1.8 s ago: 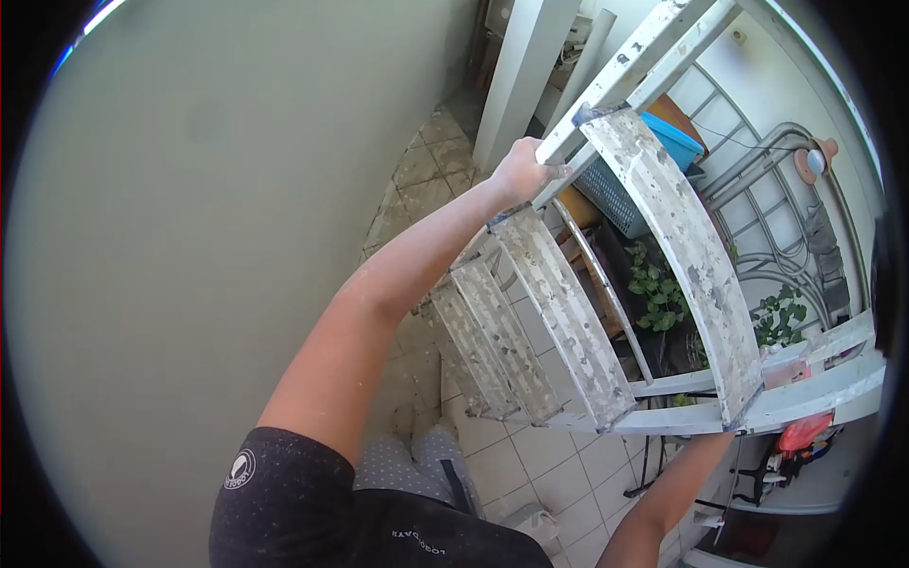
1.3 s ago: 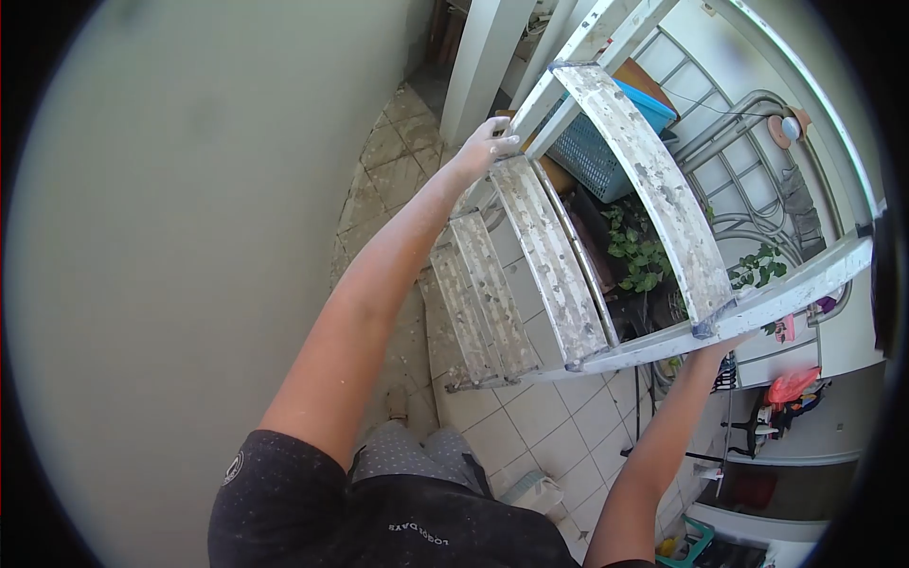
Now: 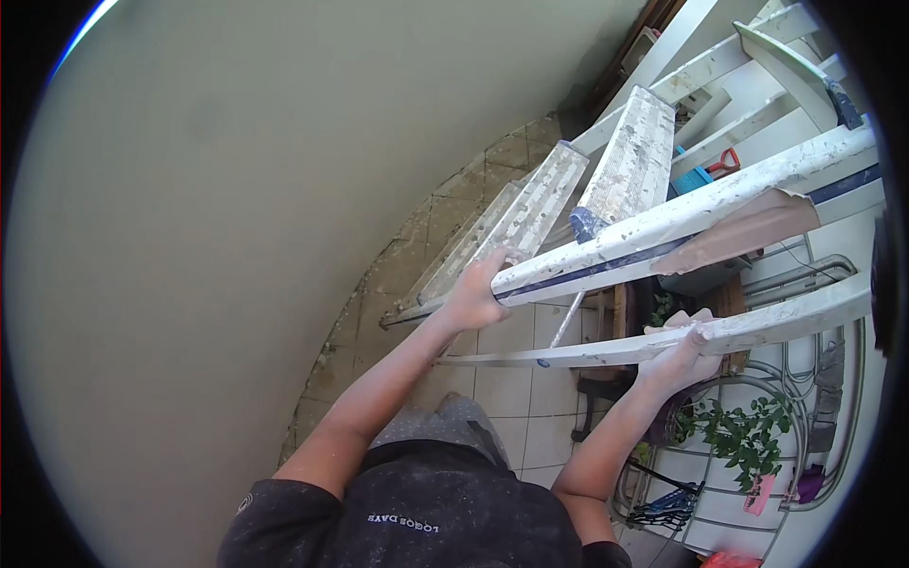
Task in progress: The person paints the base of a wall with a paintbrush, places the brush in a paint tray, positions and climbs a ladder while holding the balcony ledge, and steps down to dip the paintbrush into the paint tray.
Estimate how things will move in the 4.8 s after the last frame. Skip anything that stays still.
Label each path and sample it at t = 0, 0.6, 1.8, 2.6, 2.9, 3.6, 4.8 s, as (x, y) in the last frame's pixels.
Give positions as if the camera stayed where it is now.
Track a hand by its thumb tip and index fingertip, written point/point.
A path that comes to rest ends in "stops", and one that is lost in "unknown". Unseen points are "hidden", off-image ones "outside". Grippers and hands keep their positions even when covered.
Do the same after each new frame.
paint-splattered aluminium stepladder: (589, 227) (596, 224) (681, 210) (702, 150) (721, 197) (671, 274) (617, 400)
left hand: (515, 302)/(520, 260) (486, 312)/(496, 287) (466, 284)/(472, 257) (458, 198)/(466, 175) (463, 269)/(473, 239) (443, 323)/(457, 299) (406, 369)/(425, 349)
right hand: (707, 320)/(692, 324) (673, 322)/(686, 309) (719, 402)/(754, 401) (704, 390)/(729, 391) (720, 426)/(739, 427) (671, 535)/(687, 536) outside

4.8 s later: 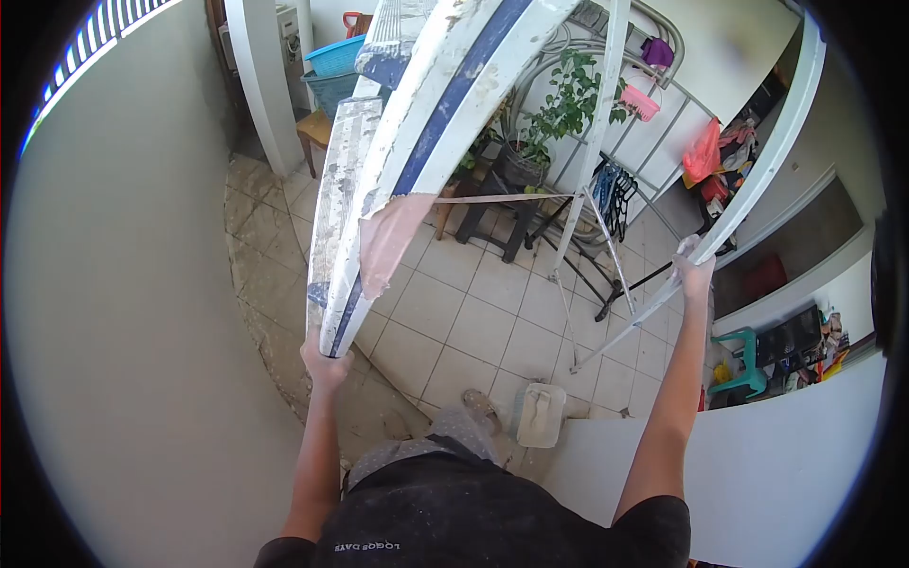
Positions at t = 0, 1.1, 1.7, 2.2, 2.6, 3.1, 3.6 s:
paint-splattered aluminium stepladder: (447, 192) (438, 244) (449, 253) (444, 259) (447, 255) (312, 261) (312, 261)
left hand: (345, 351)/(333, 328) (368, 379)/(350, 373) (381, 391)/(365, 378) (395, 392)/(374, 376) (386, 403)/(368, 383) (232, 399)/(232, 399) (196, 380)/(195, 366)
right hand: (677, 258)/(684, 245) (699, 271)/(715, 269) (698, 246)/(711, 246) (688, 217)/(700, 218) (658, 202)/(670, 201) (472, 426)/(478, 417) (199, 217)/(206, 208)

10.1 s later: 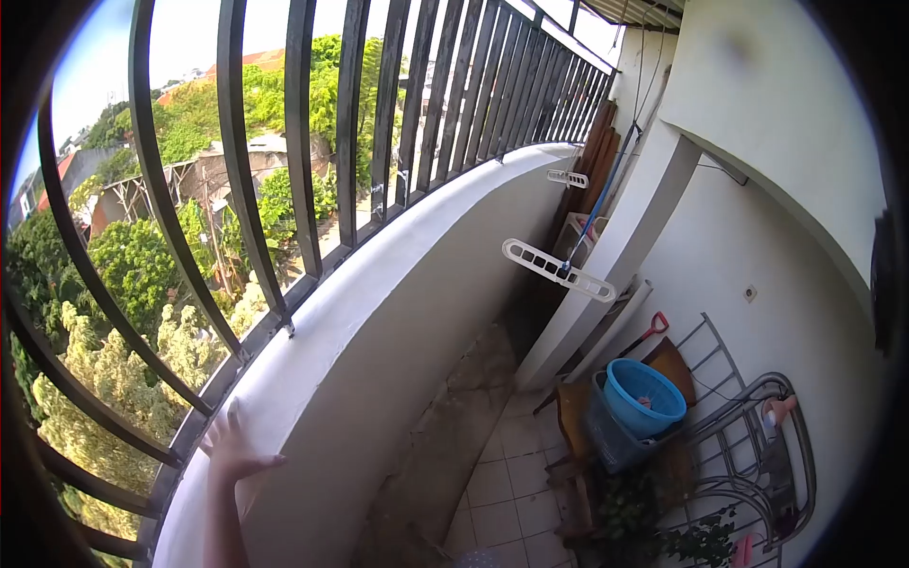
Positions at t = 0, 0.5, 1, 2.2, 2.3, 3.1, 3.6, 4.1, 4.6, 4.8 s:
left hand: (283, 468)/(227, 402) (282, 465)/(230, 399) (282, 464)/(239, 394) (282, 463)/(241, 394) (282, 463)/(241, 394) (284, 464)/(244, 392) (284, 465)/(243, 394) (277, 459)/(238, 395) (276, 456)/(240, 403) (277, 457)/(240, 404)

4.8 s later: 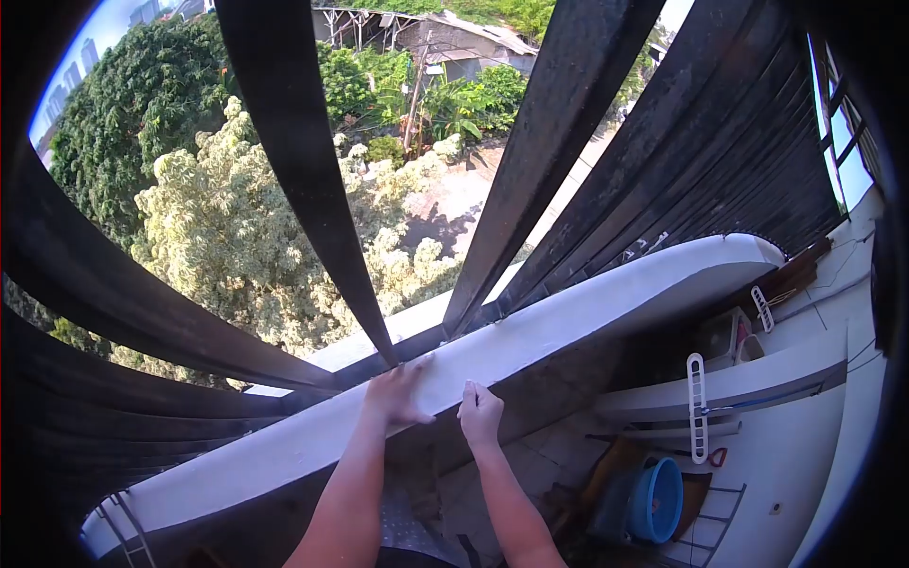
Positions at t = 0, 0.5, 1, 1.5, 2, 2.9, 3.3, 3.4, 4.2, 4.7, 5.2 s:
left hand: (430, 423)/(422, 361) (431, 425)/(429, 357) (430, 428)/(433, 364) (430, 428)/(433, 369) (426, 423)/(433, 369) (430, 429)/(437, 377) (441, 436)/(451, 392) (443, 439)/(454, 395) (448, 451)/(453, 398) (434, 437)/(443, 391) (449, 495)/(461, 487)
right hand: (468, 383)/(464, 401) (490, 450)/(482, 463) (519, 534)/(508, 542) (506, 563)/outside outside/(498, 567) outside outside stops

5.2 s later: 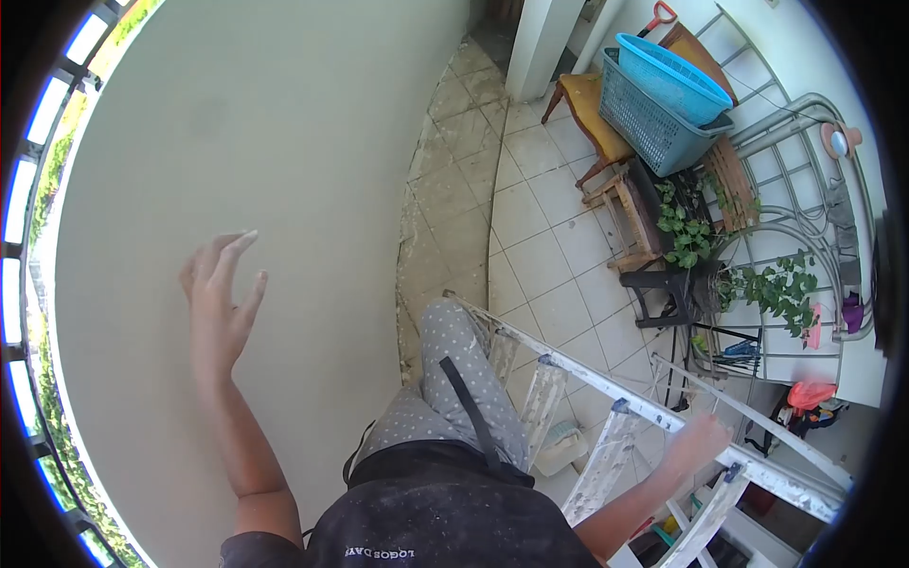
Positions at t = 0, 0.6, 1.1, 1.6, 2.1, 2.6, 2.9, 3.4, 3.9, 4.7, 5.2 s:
left hand: (257, 275)/(246, 236) (373, 290)/(373, 270) (516, 193)/(525, 184) (546, 217)/(548, 216) (596, 264)/(601, 275) (503, 302)/(504, 318) (463, 290)/(464, 304) (432, 355)/(442, 374) (434, 488)/(441, 498) (471, 536)/(482, 536) (517, 543)/(528, 537)
right hand: (701, 427)/(696, 427) (694, 423)/(704, 419) (686, 432)/(693, 431) (682, 430)/(693, 429) (667, 398)/(674, 403) (416, 310)/(412, 312) (354, 297)/(352, 293) (358, 365)/(355, 357) (403, 513)/(396, 502) (481, 546)/(473, 541) (457, 556)/(453, 554)

